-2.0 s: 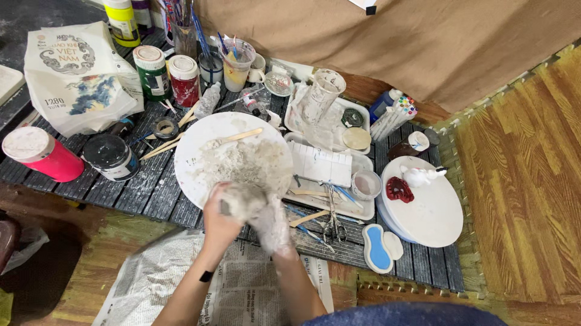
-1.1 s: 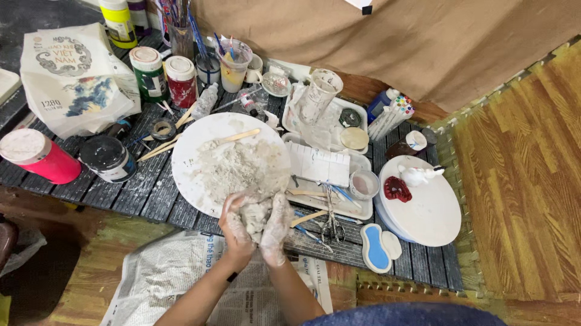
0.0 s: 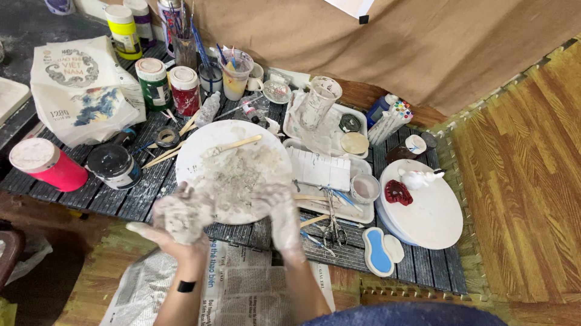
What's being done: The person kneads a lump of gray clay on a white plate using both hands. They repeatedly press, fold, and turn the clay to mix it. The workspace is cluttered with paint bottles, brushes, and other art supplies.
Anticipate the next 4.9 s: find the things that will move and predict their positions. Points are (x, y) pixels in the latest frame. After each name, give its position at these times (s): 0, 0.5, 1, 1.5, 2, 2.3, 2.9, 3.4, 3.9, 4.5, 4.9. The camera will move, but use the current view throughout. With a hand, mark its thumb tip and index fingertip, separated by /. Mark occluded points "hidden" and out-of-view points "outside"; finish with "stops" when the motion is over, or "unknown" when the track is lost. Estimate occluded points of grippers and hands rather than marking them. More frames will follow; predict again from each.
lump of gray clay: (184, 217) (297, 200) (237, 200) (237, 212) (235, 221) (240, 227) (265, 228) (253, 208) (232, 212) (261, 228) (253, 227)
left hand: (129, 232)/(176, 201) (230, 207)/(226, 185) (222, 195)/(228, 185) (248, 218)/(225, 193) (201, 217)/(224, 193) (217, 240)/(236, 195) (257, 240)/(250, 189) (241, 203)/(245, 185) (241, 215)/(230, 192) (266, 241)/(271, 213) (263, 235)/(261, 213)
right hand: (293, 196)/(268, 183) (299, 197)/(296, 185) (297, 226)/(297, 186) (264, 206)/(252, 189) (257, 203)/(247, 195) (250, 216)/(237, 203) (293, 203)/(266, 209) (283, 219)/(272, 201) (325, 207)/(296, 194) (291, 214)/(281, 194) (283, 214)/(279, 190)

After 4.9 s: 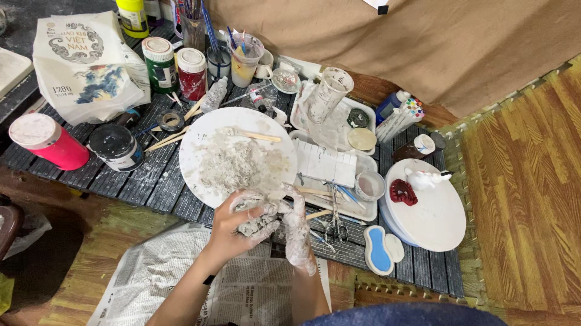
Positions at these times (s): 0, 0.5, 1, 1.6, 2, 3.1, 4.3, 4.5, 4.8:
lump of gray clay: (257, 220) (257, 221) (243, 222) (270, 201) (278, 205) (257, 193) (250, 196) stops
left hand: (266, 229)/(266, 207) (269, 235)/(267, 207) (267, 228)/(252, 214) (253, 258)/(260, 200) (242, 210)/(247, 189) (249, 213)/(251, 178) (245, 210)/(246, 187) (241, 205)/(242, 185) (241, 206)/(235, 180)
right hand: (289, 210)/(285, 184) (307, 216)/(290, 184) (305, 208)/(299, 192) (298, 198)/(268, 178) (290, 199)/(290, 183) (252, 207)/(264, 179) (261, 193)/(265, 183) (260, 198)/(263, 186) (263, 198)/(265, 190)

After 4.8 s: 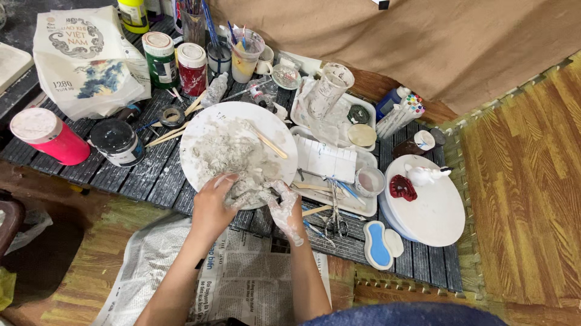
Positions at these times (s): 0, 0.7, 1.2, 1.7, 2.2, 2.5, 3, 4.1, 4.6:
left hand: (241, 202)/(236, 177) (243, 203)/(234, 177) (236, 203)/(234, 177) (237, 205)/(234, 177) (237, 205)/(234, 179) (238, 205)/(235, 179) (244, 201)/(238, 184) (232, 202)/(230, 189) (234, 206)/(231, 192)
right hand: (263, 195)/(266, 187) (264, 192)/(266, 187) (269, 194)/(269, 185) (265, 194)/(269, 183) (270, 193)/(269, 185) (270, 190)/(276, 182) (277, 193)/(284, 182) (268, 190)/(269, 182) (258, 191)/(261, 179)

